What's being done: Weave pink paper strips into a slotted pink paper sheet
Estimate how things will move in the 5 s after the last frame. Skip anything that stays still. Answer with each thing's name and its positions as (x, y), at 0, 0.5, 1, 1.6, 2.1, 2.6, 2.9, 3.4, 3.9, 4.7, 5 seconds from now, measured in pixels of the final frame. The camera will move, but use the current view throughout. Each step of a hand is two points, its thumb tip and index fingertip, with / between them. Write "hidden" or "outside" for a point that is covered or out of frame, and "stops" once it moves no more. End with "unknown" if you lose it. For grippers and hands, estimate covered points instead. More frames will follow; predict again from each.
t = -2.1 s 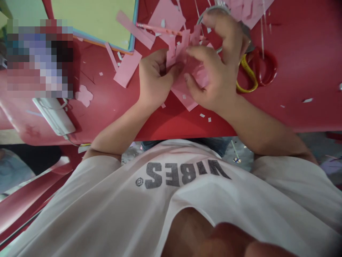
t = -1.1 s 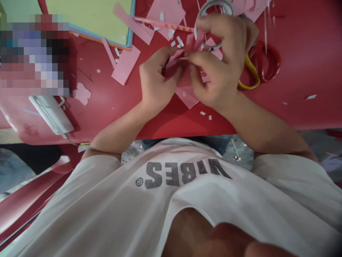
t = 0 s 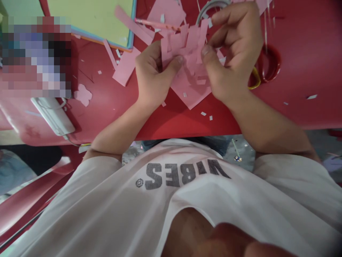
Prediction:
slotted pink paper sheet: (187, 56) (186, 53) (189, 52) (187, 52) (186, 53) (182, 53) (185, 57) (183, 43) (172, 22) (184, 40) (185, 43)
left hand: (186, 61)/(182, 48) (176, 52)/(173, 55) (171, 48)/(163, 71) (170, 42)/(157, 71) (179, 47)/(176, 61) (184, 57)/(183, 54) (182, 63)/(185, 57) (178, 46)/(176, 47) (162, 33)/(164, 41) (178, 42)/(167, 52) (173, 37)/(176, 40)
right hand: (210, 56)/(215, 25) (201, 53)/(205, 36) (202, 48)/(205, 59) (201, 42)/(205, 60) (198, 46)/(202, 58) (194, 56)/(192, 57) (191, 58)/(192, 62) unknown

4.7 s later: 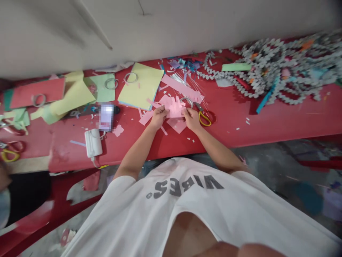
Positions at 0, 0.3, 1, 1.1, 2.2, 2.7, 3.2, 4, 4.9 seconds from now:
slotted pink paper sheet: (175, 109) (176, 109) (182, 107) (186, 105) (189, 105) (187, 106) (186, 103) (175, 97) (178, 108)
narrow pink paper strip: (164, 130) (164, 130) (164, 130) (164, 130) (164, 130) (162, 131) (161, 99) (172, 94) (177, 99)
left hand: (173, 109)/(169, 111) (171, 108)/(172, 108) (167, 146)/(170, 139) (162, 166)/(169, 160) (161, 131)/(157, 125) (163, 129)/(160, 128) (157, 93)/(159, 99) (171, 97)/(170, 101) (178, 104)/(177, 107)
right hand: (181, 111)/(181, 111) (182, 110)/(182, 108) (190, 106)/(188, 111) (197, 104)/(193, 111) (198, 106)/(194, 112) (194, 105)/(192, 113) (189, 106)/(189, 106) (181, 94)/(180, 95) (180, 99)/(179, 100)

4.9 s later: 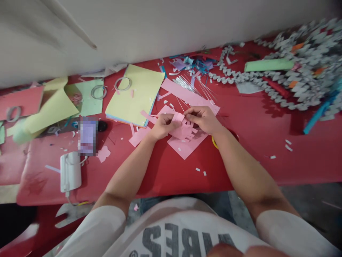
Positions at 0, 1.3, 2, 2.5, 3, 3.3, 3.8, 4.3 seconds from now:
slotted pink paper sheet: (183, 128) (182, 120) (185, 122) (187, 130) (187, 132) stops
narrow pink paper strip: (181, 116) (187, 109) (182, 113) (183, 120) (184, 119) (182, 118) (180, 117) (177, 120)
left hand: (183, 124)/(180, 125) (180, 115)/(176, 117) (182, 118)/(180, 112) (187, 126)/(186, 122) (184, 123)/(184, 122) (184, 122)/(183, 124) stops
right hand: (186, 116)/(184, 116) (194, 107)/(193, 108) (194, 110)/(190, 109) (192, 112)/(188, 110) (191, 112)/(191, 110) (186, 115)/(187, 114) (186, 118)/(186, 118) (186, 120)/(185, 118)

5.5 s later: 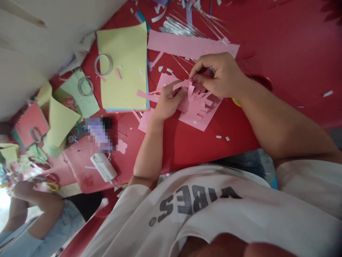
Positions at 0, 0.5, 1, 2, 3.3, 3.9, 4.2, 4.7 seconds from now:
slotted pink paper sheet: (195, 102) (189, 96) (188, 94) (186, 91) (191, 96) (193, 97) (193, 100) (192, 100)
narrow pink paper strip: (182, 85) (182, 80) (182, 81) (185, 76) (193, 84) (189, 84) (185, 85) (184, 85)
left hand: (188, 87)/(191, 88) (181, 82)/(179, 78) (180, 81)/(178, 80) (180, 78)/(178, 79) (182, 83)/(182, 82) (187, 87)/(186, 82) (187, 82)/(185, 85) (189, 84)/(185, 88)

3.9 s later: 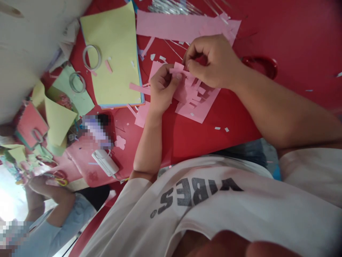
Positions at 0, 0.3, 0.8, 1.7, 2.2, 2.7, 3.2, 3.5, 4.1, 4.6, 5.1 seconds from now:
slotted pink paper sheet: (188, 86) (188, 90) (187, 90) (179, 83) (178, 84) (178, 85) (176, 86) (178, 85) (180, 83) stops
narrow pink paper strip: (183, 72) (178, 73) (178, 74) (181, 67) (180, 67) (181, 70) (173, 69) (182, 63) (180, 67) (177, 68) (177, 60)
left hand: (180, 75)/(180, 70) (180, 70)/(179, 73) (182, 72)/(179, 77) (166, 68)/(170, 67) (163, 74)/(170, 65) (169, 68)/(172, 66) (169, 65)/(170, 66) (169, 71)/(171, 68) (173, 78)/(174, 70) (171, 70)/(172, 68) (166, 66)/(166, 64)
right hand: (190, 64)/(187, 70) (187, 71)/(185, 74) (185, 69)/(182, 74) (185, 74)/(181, 57) (185, 73)/(182, 57) (181, 76)/(178, 58) (177, 83)/(169, 64) (178, 76)/(179, 48) (184, 72)/(185, 46) (181, 75)/(182, 56) (179, 71)/(181, 70)

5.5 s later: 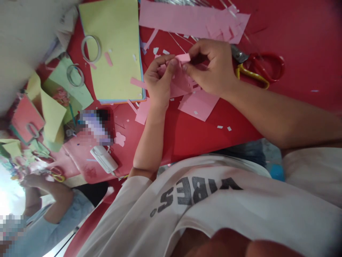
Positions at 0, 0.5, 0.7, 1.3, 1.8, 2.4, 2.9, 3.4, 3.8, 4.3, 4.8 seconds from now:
left hand: (175, 59)/(172, 57) (176, 60)/(173, 57) (175, 61)/(172, 57) (175, 62)/(172, 55) (178, 67)/(173, 56) (177, 66)/(172, 55) (180, 67)/(178, 58) (175, 65)/(172, 58) (176, 64)/(176, 58) (173, 63)/(174, 58) (171, 61)/(175, 66)
right hand: (186, 67)/(186, 66) (187, 60)/(189, 62) (187, 62)/(190, 60) (189, 63)/(198, 44) (192, 64)/(200, 35) (188, 69)/(193, 38) (188, 69)/(193, 41) (187, 72)/(191, 42) (188, 70)/(190, 43) (187, 72)/(186, 43) (186, 76)/(183, 49)

